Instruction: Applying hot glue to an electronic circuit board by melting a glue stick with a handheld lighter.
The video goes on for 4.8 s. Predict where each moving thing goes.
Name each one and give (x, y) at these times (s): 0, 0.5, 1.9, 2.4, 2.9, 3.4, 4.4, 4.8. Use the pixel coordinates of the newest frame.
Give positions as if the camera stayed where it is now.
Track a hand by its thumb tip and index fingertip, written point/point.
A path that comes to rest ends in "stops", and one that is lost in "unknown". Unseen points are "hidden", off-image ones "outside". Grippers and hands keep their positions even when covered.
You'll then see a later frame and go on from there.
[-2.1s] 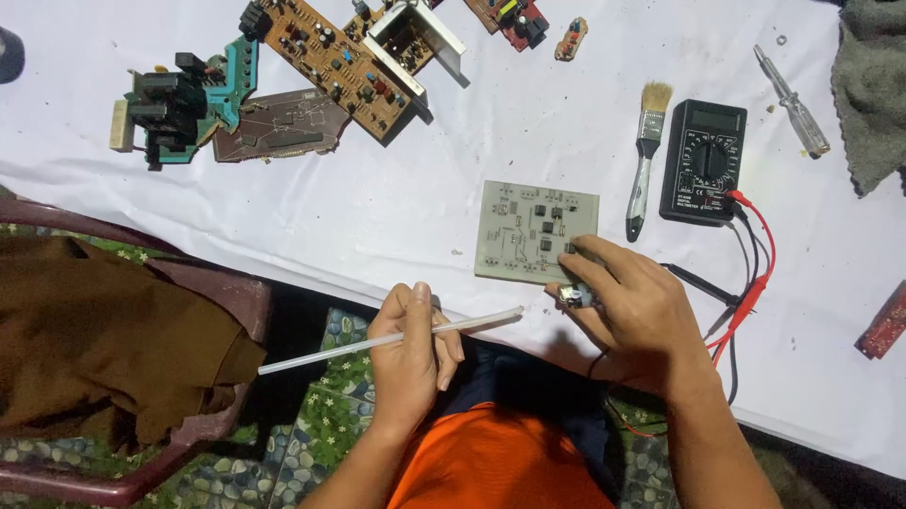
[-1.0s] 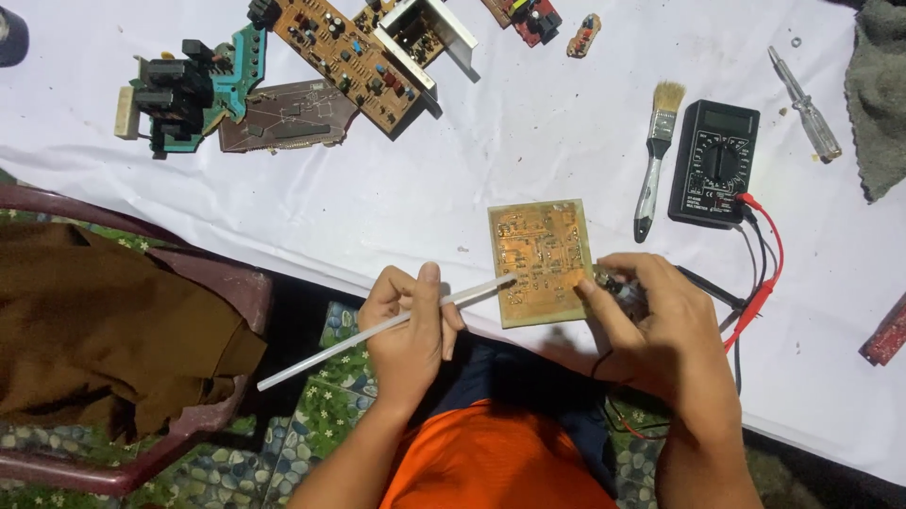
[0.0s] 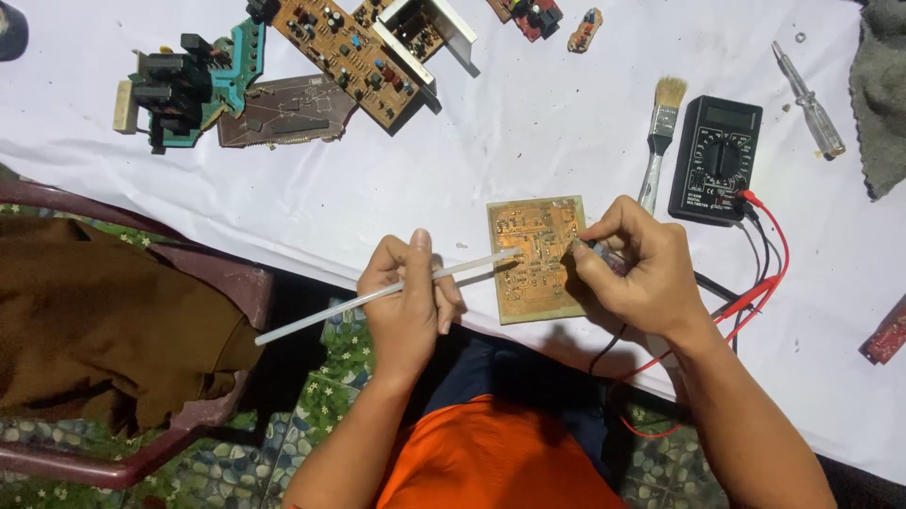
long translucent glue stick: (388, 291) (404, 257) (443, 207) (442, 194) (442, 192) (441, 194) (443, 196) (452, 203)
metal-topped lighter: (604, 256) (601, 233) (598, 218) (592, 216) (591, 217) (589, 217) (590, 212) (628, 198)
left hand: (421, 233)/(432, 272) (452, 198)/(455, 241) (496, 158)/(495, 197) (502, 157)/(498, 194) (501, 156)/(497, 193) (498, 159)/(496, 197) (498, 161)/(498, 200) (506, 156)/(486, 205)
right hand: (580, 248)/(588, 241) (583, 235)/(565, 214) (604, 218)/(594, 206) (602, 214)/(592, 203) (599, 213)/(587, 205) (596, 216)/(584, 205) (601, 217)/(589, 188) (622, 201)/(625, 164)

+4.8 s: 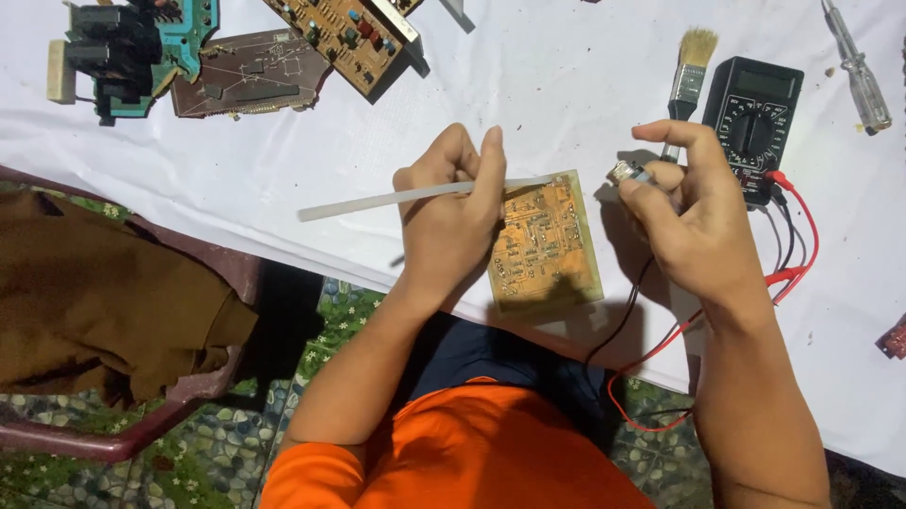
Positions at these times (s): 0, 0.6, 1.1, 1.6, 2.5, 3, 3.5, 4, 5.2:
long translucent glue stick: (432, 191) (511, 160) (509, 175) (477, 167) (470, 189) (449, 172) (485, 178) (440, 180) (410, 153)
metal-topped lighter: (638, 181) (642, 170) (634, 178) (616, 221) (614, 220) (613, 221) (612, 221) (624, 215) (598, 226)
left hand: (496, 135)/(472, 193) (572, 123)/(530, 183) (583, 137)/(539, 184) (541, 127)/(514, 191) (582, 144)/(542, 202) (540, 129)/(508, 194) (553, 134)/(524, 194) (538, 129)/(511, 193) (527, 118)/(494, 188)
right hand: (631, 184)/(637, 140) (631, 177)/(640, 135) (617, 180)/(629, 139) (563, 249)/(609, 193) (555, 246)/(599, 202) (555, 245)/(598, 200) (553, 246)/(600, 193) (601, 220)/(593, 183) (593, 229)/(592, 217)

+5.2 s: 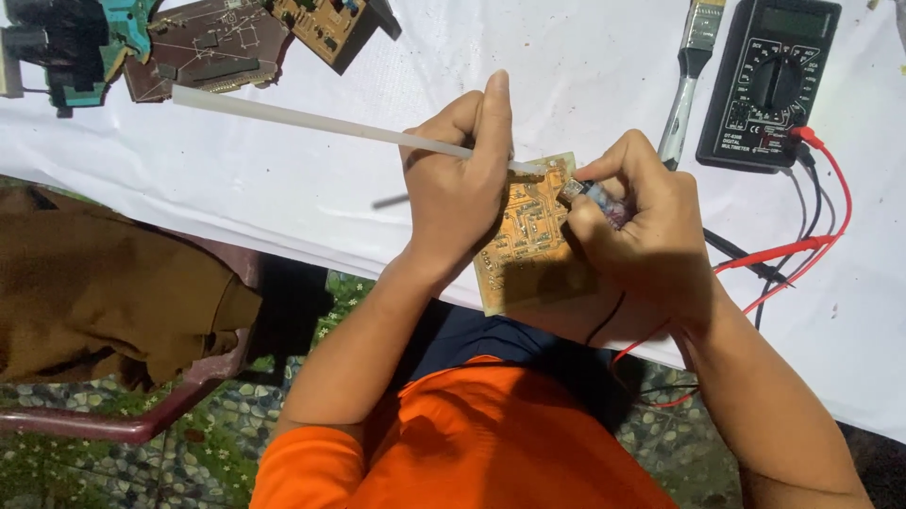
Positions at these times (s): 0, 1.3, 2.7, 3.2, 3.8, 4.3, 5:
long translucent glue stick: (371, 133) (355, 131) (351, 127) (352, 127) (379, 115) (368, 107) (367, 106)
metal-topped lighter: (596, 202) (613, 168) (589, 201) (590, 194) stops
left hand: (504, 83)/(471, 168) (487, 83)/(465, 162) (487, 81)/(450, 155) (486, 82)/(459, 162) (500, 81)/(470, 157) stops
right hand: (589, 206)/(589, 192) (588, 150)/(602, 169) (592, 197)/(573, 180) (586, 186)/(576, 170) stops

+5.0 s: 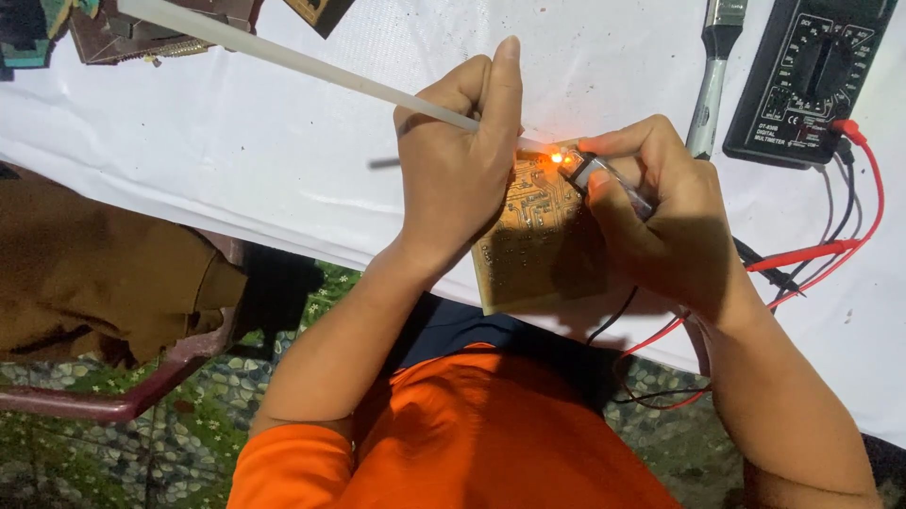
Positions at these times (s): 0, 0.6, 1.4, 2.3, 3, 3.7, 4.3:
copper-traced rectangular circuit board: (538, 228) (538, 228) (538, 228) (538, 228) (538, 228) (543, 214) (549, 209)
long translucent glue stick: (354, 82) (353, 80) (362, 94) (434, 123) (471, 167) (478, 191) (487, 208)
metal-topped lighter: (606, 182) (604, 181) (612, 178) (673, 143) (661, 149) (658, 151) (616, 179)
left hand: (512, 54)/(477, 143) (516, 56)/(479, 143) (523, 56)/(482, 140) (539, 69)/(496, 148) (559, 79)/(513, 148) (546, 76)/(524, 141) (537, 74)/(524, 132)
right hand: (600, 175)/(591, 161) (600, 176)/(590, 160) (604, 173)/(592, 156) (689, 149)/(695, 93) (672, 150)/(679, 101) (667, 156)/(674, 107) (610, 170)/(613, 137)

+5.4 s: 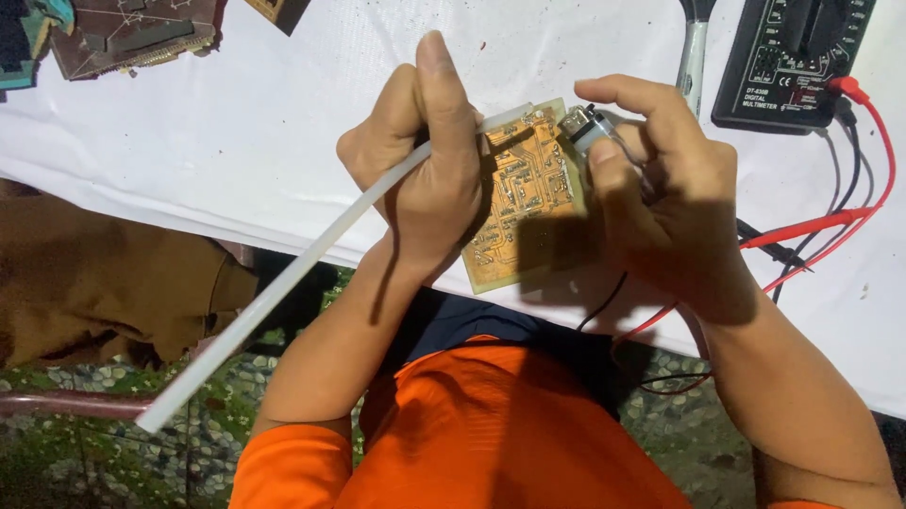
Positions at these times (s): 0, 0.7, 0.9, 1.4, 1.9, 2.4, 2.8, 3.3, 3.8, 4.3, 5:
long translucent glue stick: (340, 226) (332, 179) (329, 167) (318, 150) (312, 148) (314, 144) (323, 138) (329, 145) (328, 149) (332, 146) (377, 156)
metal-topped lighter: (600, 146) (599, 146) (598, 145) (592, 138) (595, 145) (595, 137) (595, 140) (595, 139) (596, 136) (594, 135) (629, 128)
left hand: (442, 62)/(454, 143) (468, 44)/(450, 132) (475, 39)/(461, 128) (468, 35)/(477, 124) (469, 31)/(446, 128) (471, 34)/(469, 127) (497, 37)/(482, 114) (514, 42)/(434, 106) (494, 37)/(436, 117) (479, 42)/(443, 117) (500, 54)/(457, 122)
right hand: (607, 147)/(581, 93) (620, 146)/(587, 117) (617, 146)/(587, 122) (602, 143)/(584, 72) (602, 139)/(587, 120) (605, 137)/(588, 114) (609, 138)/(590, 113) (603, 133)/(589, 112) (607, 131)/(588, 111) (609, 132)/(590, 112) (643, 135)/(646, 71)

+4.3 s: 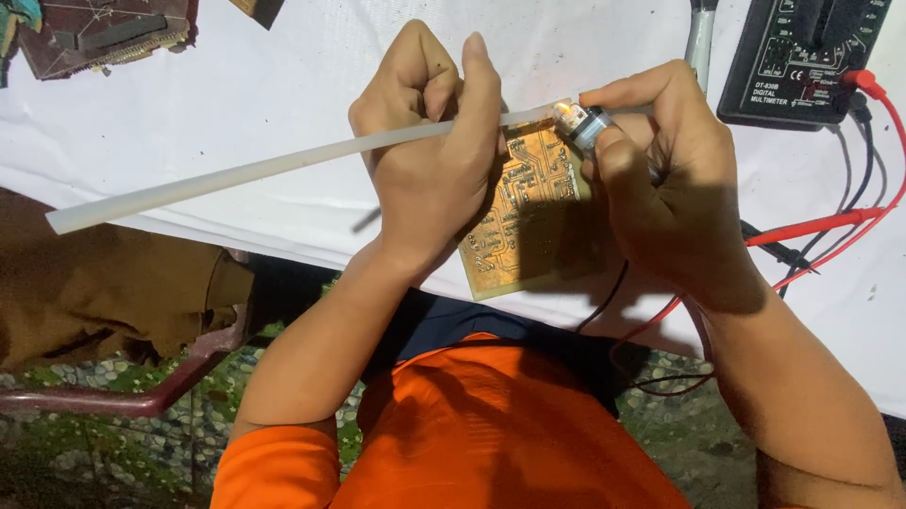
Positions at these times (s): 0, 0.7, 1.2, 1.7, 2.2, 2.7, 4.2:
long translucent glue stick: (314, 156) (365, 164) (389, 205) (406, 221) (424, 234) (448, 248) (425, 240)
metal-topped lighter: (597, 136) (636, 130) (644, 123) (640, 123) (634, 127) (632, 130) (603, 152)
left hand: (473, 39)/(434, 122) (496, 52)/(450, 126) (501, 69)/(465, 128) (527, 69)/(487, 126) (520, 74)/(481, 135) (490, 81)/(478, 145) (497, 71)/(481, 150)
right hand: (614, 133)/(593, 111) (651, 138)/(654, 68) (657, 130)/(671, 55) (657, 131)/(663, 58) (646, 131)/(654, 70) (649, 141)/(648, 71) (607, 150)/(596, 106)

